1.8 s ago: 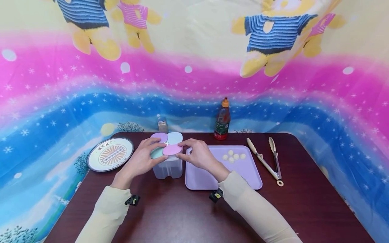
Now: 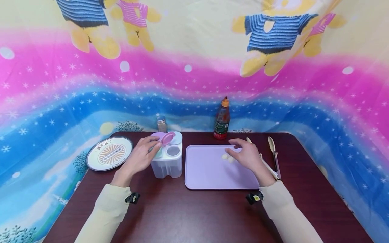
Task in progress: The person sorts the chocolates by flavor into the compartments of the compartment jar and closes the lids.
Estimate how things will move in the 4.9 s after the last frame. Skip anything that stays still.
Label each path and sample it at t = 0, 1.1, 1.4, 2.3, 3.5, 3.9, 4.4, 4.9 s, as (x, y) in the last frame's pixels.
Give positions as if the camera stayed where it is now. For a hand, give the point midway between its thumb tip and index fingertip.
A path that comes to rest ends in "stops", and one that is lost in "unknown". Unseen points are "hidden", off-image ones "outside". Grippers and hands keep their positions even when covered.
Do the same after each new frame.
cream-tipped metal tongs: (272, 159) (272, 159) (264, 160) (265, 158) (266, 156) (265, 152) (257, 152) (248, 157)
right hand: (229, 146) (265, 153) (271, 158) (274, 163) (274, 158) (270, 156) (262, 155) (252, 159)

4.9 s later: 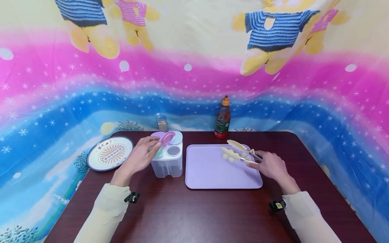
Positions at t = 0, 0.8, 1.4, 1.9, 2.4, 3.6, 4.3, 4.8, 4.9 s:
cream-tipped metal tongs: (249, 157) (242, 160) (242, 160) (234, 157) (221, 154) (198, 153) (214, 154) (232, 155) (234, 156)
white chocolate ball: (226, 157) (225, 155) (224, 155) (214, 149) (200, 145) hidden (177, 170) stops
right hand: (253, 159) (249, 162) (248, 162) (240, 160) (227, 158) (205, 157) (220, 158) (237, 159) (241, 159)

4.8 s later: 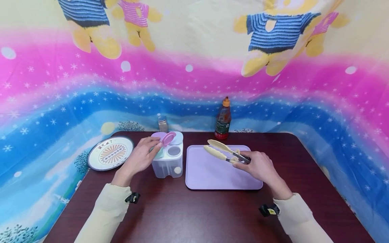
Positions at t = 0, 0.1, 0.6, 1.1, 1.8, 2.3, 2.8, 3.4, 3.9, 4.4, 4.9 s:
cream-tipped metal tongs: (232, 156) (235, 157) (244, 162) (247, 164) (247, 167) (244, 165) (233, 159) (217, 153) (203, 153) (197, 154) (201, 153)
white chocolate ball: hidden hidden hidden (231, 159) (231, 160) (226, 157) (213, 150) (195, 144) (178, 146) (174, 148) (174, 169)
right hand: (238, 159) (241, 160) (252, 166) (255, 169) (256, 171) (251, 169) (240, 164) (224, 157) (209, 156) (204, 157) (207, 156)

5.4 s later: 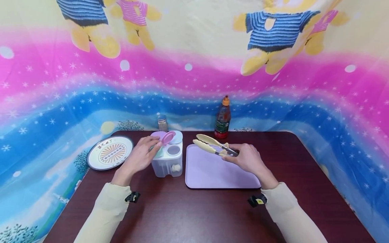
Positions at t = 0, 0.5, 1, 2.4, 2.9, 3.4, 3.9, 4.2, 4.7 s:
cream-tipped metal tongs: (220, 150) (235, 150) (245, 155) (244, 156) (243, 155) (243, 156) (242, 156) (243, 156) (235, 152)
white chocolate ball: hidden hidden hidden (230, 150) (229, 148) (229, 150) (229, 150) (228, 149) (217, 144)
right hand: (227, 152) (243, 153) (251, 157) (253, 159) (252, 158) (252, 159) (251, 159) (250, 158) (242, 155)

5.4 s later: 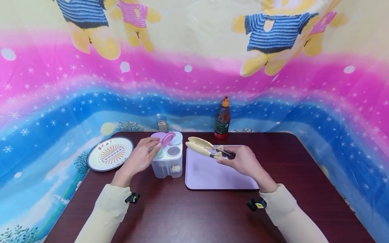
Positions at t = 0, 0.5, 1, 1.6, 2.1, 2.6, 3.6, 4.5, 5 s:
cream-tipped metal tongs: (215, 152) (202, 153) (198, 154) (211, 153) (231, 153) (246, 157) (251, 164) (244, 159) (232, 154)
white chocolate ball: (193, 142) (178, 145) (175, 148) (176, 171) stops
white chocolate ball: hidden hidden hidden hidden hidden hidden (234, 156) (226, 149) (212, 145)
right hand: (221, 155) (209, 157) (205, 158) (217, 157) (239, 157) (253, 161) (258, 167) (252, 163) (240, 158)

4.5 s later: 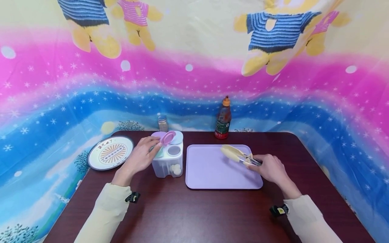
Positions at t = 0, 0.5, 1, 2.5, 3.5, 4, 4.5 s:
cream-tipped metal tongs: (244, 159) (233, 154) (220, 151) (198, 152) (227, 149) (242, 152) (255, 157)
white chocolate ball: (227, 149) (213, 144) (199, 142) (174, 148) (174, 164) stops
right hand: (252, 162) (240, 158) (227, 155) (204, 155) (234, 153) (250, 156) (262, 161)

